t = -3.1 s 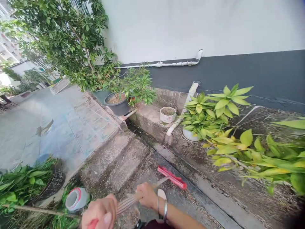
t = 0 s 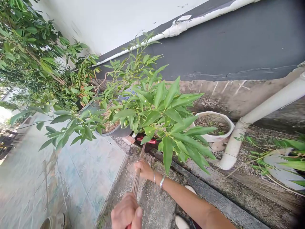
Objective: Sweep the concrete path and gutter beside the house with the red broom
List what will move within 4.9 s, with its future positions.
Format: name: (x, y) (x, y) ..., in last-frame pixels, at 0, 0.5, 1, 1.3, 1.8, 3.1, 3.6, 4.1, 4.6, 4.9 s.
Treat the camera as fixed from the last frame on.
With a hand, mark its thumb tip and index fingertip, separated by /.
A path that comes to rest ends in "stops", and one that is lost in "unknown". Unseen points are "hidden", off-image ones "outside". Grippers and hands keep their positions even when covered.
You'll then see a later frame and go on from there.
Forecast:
red broom with long wooden handle: (142, 156) (148, 161) (147, 165) (177, 191) (169, 195) outside outside hidden hidden hidden
left hand: (135, 205)/(134, 222) (150, 197)/(143, 208) outside outside unknown
right hand: (135, 170)/(138, 172) (141, 169)/(147, 173) (139, 173)/(145, 178) (161, 198)/(166, 205) (149, 192)/(156, 206) outside outside outside unknown

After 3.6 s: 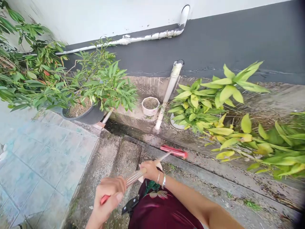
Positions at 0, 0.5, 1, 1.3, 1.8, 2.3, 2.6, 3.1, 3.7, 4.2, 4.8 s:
red broom with long wooden handle: (157, 162) (194, 170) outside (279, 214) outside outside hidden hidden outside hidden hidden
left hand: (121, 196)/(113, 205) outside outside unknown
right hand: (141, 170)/(142, 171) (170, 178)/(175, 182) (246, 219)/(247, 222) (214, 211)/(226, 217) outside outside outside outside outside outside unknown

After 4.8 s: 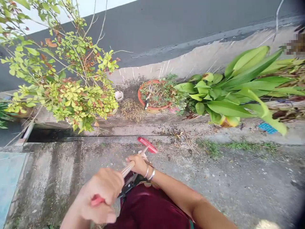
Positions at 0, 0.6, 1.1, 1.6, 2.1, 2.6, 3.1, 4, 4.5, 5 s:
red broom with long wooden handle: (142, 155) (183, 222) (140, 204) outside outside (223, 160) (284, 165) outside outside outside
left hand: (120, 217)/(105, 203) outside unknown
right hand: (126, 161)/(131, 166) (161, 198)/(160, 201) outside (232, 215)/(230, 215) (194, 216)/(201, 219) (190, 163)/(200, 167) (213, 166)/(220, 173) (300, 187)/outside (272, 181)/(290, 186) (301, 162)/(304, 171)

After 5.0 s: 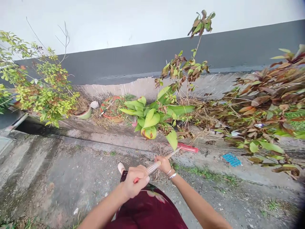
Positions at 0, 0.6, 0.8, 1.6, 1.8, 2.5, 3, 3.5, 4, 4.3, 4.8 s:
red broom with long wooden handle: (168, 156) (123, 148) (127, 144) (175, 169) (188, 163) outside outside outside outside outside outside
left hand: (149, 179)/(140, 186) (133, 196)/(119, 203) (141, 174)/(131, 179) unknown
right hand: (154, 156)/(157, 164) (117, 158)/(124, 163) (122, 152)/(129, 155) (160, 171)/(166, 182) (167, 164)/(171, 173) (161, 215)/outside (197, 225)/outside unknown

